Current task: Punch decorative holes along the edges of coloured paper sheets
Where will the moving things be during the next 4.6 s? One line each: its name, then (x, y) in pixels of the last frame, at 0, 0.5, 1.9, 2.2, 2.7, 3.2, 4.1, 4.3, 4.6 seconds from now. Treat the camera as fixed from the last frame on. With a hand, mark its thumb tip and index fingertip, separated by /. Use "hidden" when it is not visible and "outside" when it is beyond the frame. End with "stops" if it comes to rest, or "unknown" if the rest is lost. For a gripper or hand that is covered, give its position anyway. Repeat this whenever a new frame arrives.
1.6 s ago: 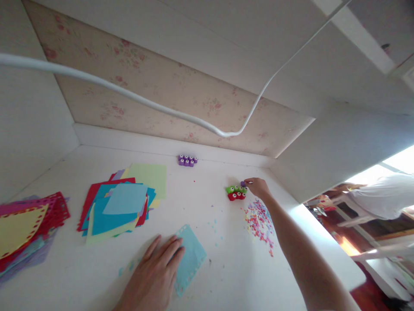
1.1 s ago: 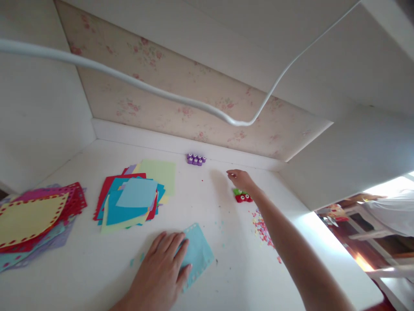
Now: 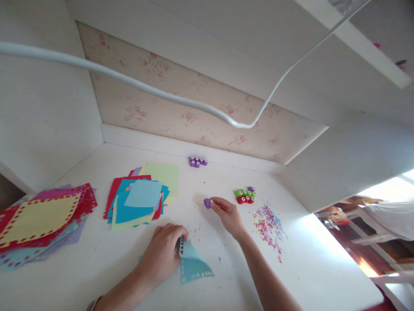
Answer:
light blue paper sheet with punched edges: (192, 262) (198, 247) (196, 250) (194, 251) (190, 247) stops
small purple craft punch: (208, 203) (213, 220) (207, 234) (209, 242) (206, 249) (205, 250) (206, 251) (204, 252) hidden
left hand: (179, 244)/(187, 243) (191, 234)/(185, 250) (187, 232)/(187, 241) (188, 237)/(192, 228) (193, 247)/(198, 237) (200, 261)/(201, 240) stops
right hand: (211, 203)/(208, 200) (216, 221)/(213, 218) (210, 237)/(206, 233) (211, 237)/(204, 237) (207, 245)/(206, 253) (207, 243)/(205, 252) (234, 218)/(237, 245) (213, 223)/(224, 247) (196, 237)/(210, 260)

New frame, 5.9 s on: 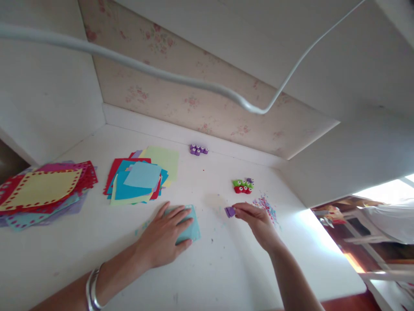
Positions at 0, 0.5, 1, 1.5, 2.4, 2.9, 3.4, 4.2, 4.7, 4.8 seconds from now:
small purple craft punch: (230, 212) (250, 176) (247, 177) (243, 178) stops
small purple craft punch: (197, 152) (197, 152) (197, 152) (198, 152) (198, 209) (198, 209) (199, 209) (197, 213) (194, 217) (194, 220)
left hand: (190, 241)/(195, 222) (190, 239)/(196, 222) (189, 233)/(194, 219) (174, 222)/(176, 201) (176, 208)/(180, 203) (177, 209)/(180, 204) (177, 209)/(181, 205) (177, 210)/(181, 207) stops
right hand: (236, 212)/(232, 209) (254, 174)/(250, 174) (241, 168)/(236, 167) (195, 154)/(195, 150) (203, 212)/(202, 208) (203, 213)/(201, 208) (203, 213)/(201, 209) (201, 216)/(198, 211) (198, 220)/(195, 215) (197, 222)/(194, 218)

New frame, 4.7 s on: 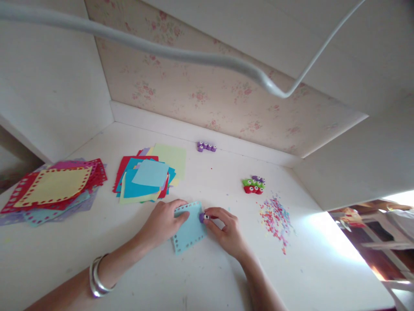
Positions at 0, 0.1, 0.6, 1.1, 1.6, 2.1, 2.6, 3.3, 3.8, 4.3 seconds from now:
small purple craft punch: (203, 218) (202, 221) (202, 224) (201, 226) (201, 229) (201, 230) (201, 229) (201, 229) (202, 229) (240, 199)
left hand: (187, 211)/(190, 207) (188, 212)/(190, 207) (190, 224)/(194, 214) stops
right hand: (207, 222)/(204, 216) (206, 223)/(203, 219) (208, 220)/(204, 222) (204, 226)/(201, 226) (203, 228)/(201, 230) (203, 228)/(201, 230) (221, 204)/(227, 230) (191, 214)/(204, 234) (202, 234)/(197, 225) (247, 201)/(242, 196)

